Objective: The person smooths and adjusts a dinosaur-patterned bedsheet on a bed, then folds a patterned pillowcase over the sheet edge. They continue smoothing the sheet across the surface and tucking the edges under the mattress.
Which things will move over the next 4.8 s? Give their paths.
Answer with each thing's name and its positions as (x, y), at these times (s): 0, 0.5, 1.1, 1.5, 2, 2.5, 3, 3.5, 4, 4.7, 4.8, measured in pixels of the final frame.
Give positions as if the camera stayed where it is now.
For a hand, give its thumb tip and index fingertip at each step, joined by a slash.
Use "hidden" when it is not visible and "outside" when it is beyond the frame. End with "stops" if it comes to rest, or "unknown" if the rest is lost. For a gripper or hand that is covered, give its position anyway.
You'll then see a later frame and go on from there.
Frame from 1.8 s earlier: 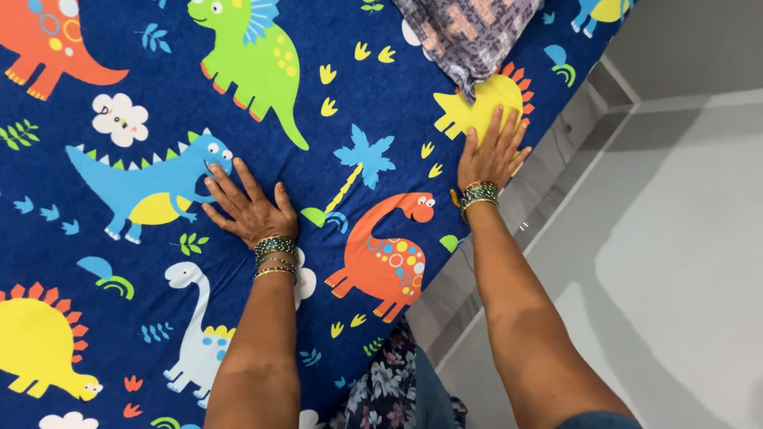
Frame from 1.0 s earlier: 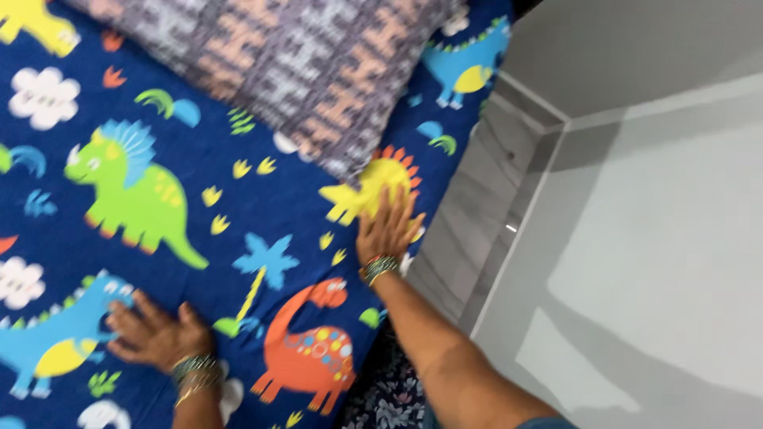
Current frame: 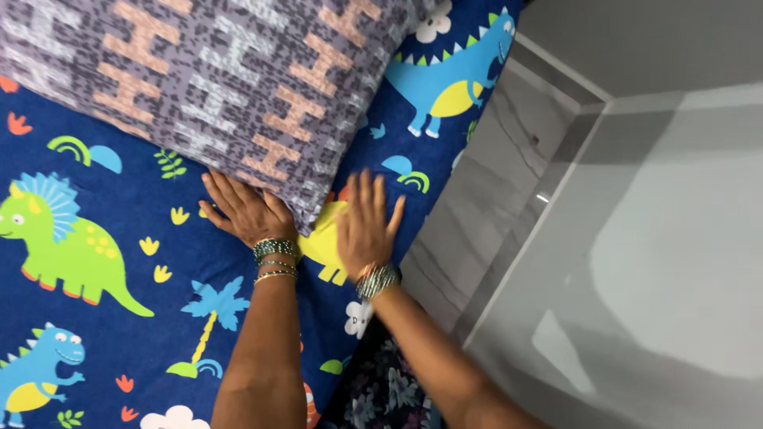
blue dinosaur-patterned bedsheet: (167, 262) (152, 263) (143, 278) (173, 311) (177, 365) (184, 392) outside outside outside outside outside
left hand: (266, 187)/(223, 169) (268, 191)/(230, 174) (270, 188)/(227, 170) (263, 188)/(222, 169) (303, 242)/(259, 213) (337, 399)/(298, 371) outside outside outside outside outside
right hand: (340, 211)/(357, 177) (434, 89)/(466, 56) (451, 8)/outside (383, 130)/(396, 89) (335, 265)/(311, 239) (366, 368)/(338, 354) (188, 304)/(153, 281) (296, 426)/(270, 424) (104, 414)/(65, 410) outside outside

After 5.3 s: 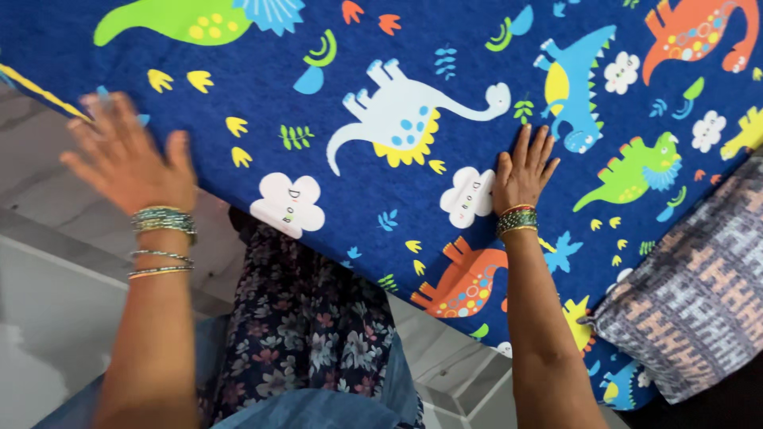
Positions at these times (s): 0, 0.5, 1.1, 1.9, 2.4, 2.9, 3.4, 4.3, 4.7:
blue dinosaur-patterned bedsheet: (441, 143) (420, 119) (380, 87) outside outside outside outside outside outside
left hand: (183, 136)/(112, 101) (388, 188)/(371, 134) (43, 104)/outside outside outside outside outside outside outside
right hand: (503, 153)/(524, 125) (291, 268)/(268, 242) (431, 102)/(452, 69) (269, 116)/(272, 70) (268, 114)/(273, 69) (272, 113)/(279, 72) (253, 97)/(259, 55) outside outside

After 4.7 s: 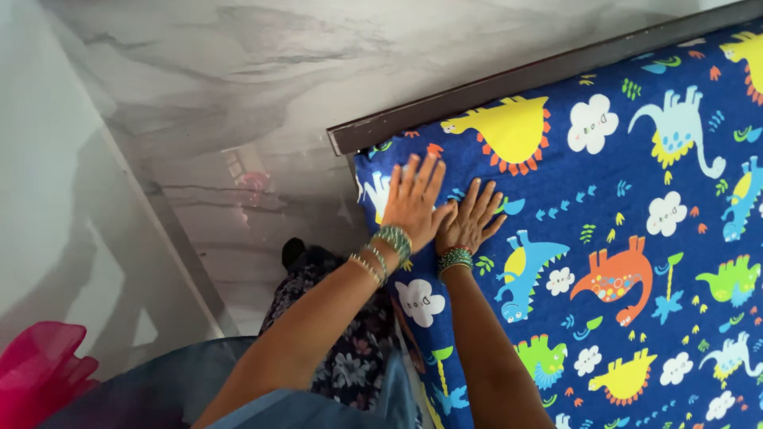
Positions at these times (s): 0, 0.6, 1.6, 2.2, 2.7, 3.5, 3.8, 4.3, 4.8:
blue dinosaur-patterned bedsheet: (584, 238) (662, 252) (637, 205) (609, 205) (631, 226) (694, 226) (714, 196) (693, 207) (717, 208)
left hand: (451, 205)/(439, 162) (451, 187)/(418, 139) (398, 136)/(376, 139) (166, 23)/(150, 29) outside outside outside outside outside
right hand: (453, 202)/(479, 180) (450, 201)/(474, 181) (498, 116)/(527, 120) (505, 103)/(533, 109) (501, 112)/(526, 115) (645, 88)/(663, 110) (641, 62)/(664, 76) (633, 68)/(648, 81) (635, 74)/(630, 85)

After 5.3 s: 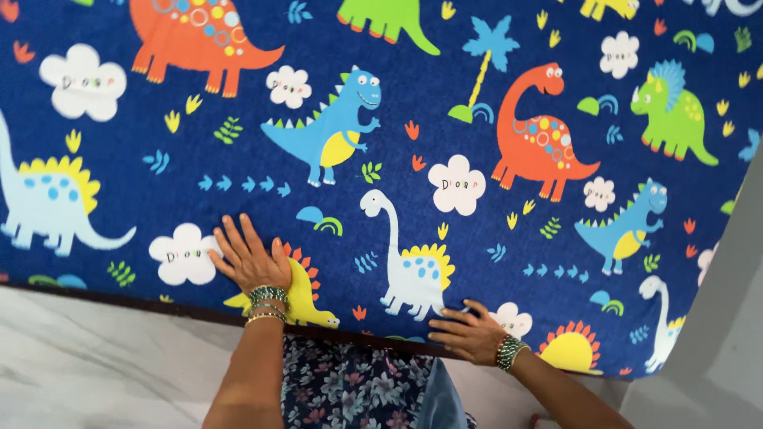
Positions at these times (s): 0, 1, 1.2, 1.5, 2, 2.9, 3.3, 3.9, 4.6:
blue dinosaur-patterned bedsheet: (381, 155) (404, 209) (415, 220) (414, 226) (384, 195) (382, 228) (342, 245) (316, 305) (324, 272)
left hand: (278, 240)/(240, 215) (283, 235)/(251, 212) (287, 235)/(251, 213) (287, 235)/(250, 214) (287, 242)/(263, 220) (286, 270)/(265, 247) (278, 290)/(250, 269) (209, 337)/(182, 324) (300, 341)/(294, 326)
right hand: (446, 349)/(431, 333) (428, 291)/(432, 266) (427, 292)/(431, 267) (437, 289)/(443, 272) (440, 290)/(450, 273) (438, 301)/(444, 278) (435, 304)/(449, 281) (407, 350)/(440, 343) (398, 341)/(403, 336)

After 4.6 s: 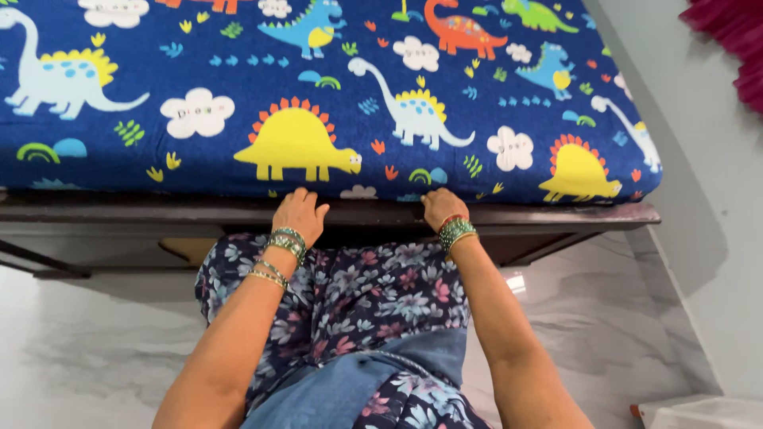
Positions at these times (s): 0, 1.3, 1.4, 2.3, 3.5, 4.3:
blue dinosaur-patterned bedsheet: (334, 95) (316, 99) (318, 97) (305, 67) (344, 99) (357, 69)
left hand: (326, 205)/(315, 196) (248, 231)/(241, 206) (260, 224)/(253, 200) (285, 196)/(277, 196) (357, 212)/(359, 195) (374, 186)/(360, 189)
right hand: (424, 194)/(427, 200) (408, 197)/(415, 207) (359, 213)/(362, 208) (302, 192)/(313, 199) (382, 198)/(382, 194) (401, 180)/(393, 188)

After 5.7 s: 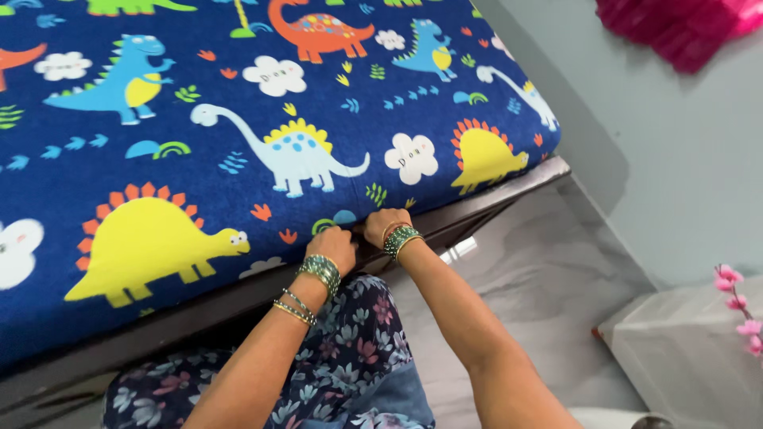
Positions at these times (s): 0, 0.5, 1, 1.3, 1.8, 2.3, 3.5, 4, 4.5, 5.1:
blue dinosaur-patterned bedsheet: (262, 131) (219, 137) (207, 120) (137, 134) (158, 142) (125, 184) (29, 206) (77, 175) (134, 177) (149, 163)
left hand: (355, 245)/(347, 244) (319, 278)/(306, 250) (325, 265)/(310, 253) (296, 290)/(292, 261) (99, 354)/(82, 339) (86, 353)/(91, 340) outside (75, 378)/(34, 361) (152, 325)/(126, 312) (165, 308)/(134, 299)
right hand: (356, 227)/(374, 230) (353, 227)/(373, 225) (336, 245)/(373, 226) (337, 242)/(378, 226) (366, 231)/(359, 231) (265, 273)/(282, 260) (3, 377)/(26, 365) (177, 338)/(162, 317) (208, 290)/(218, 287) (255, 283)/(246, 277)

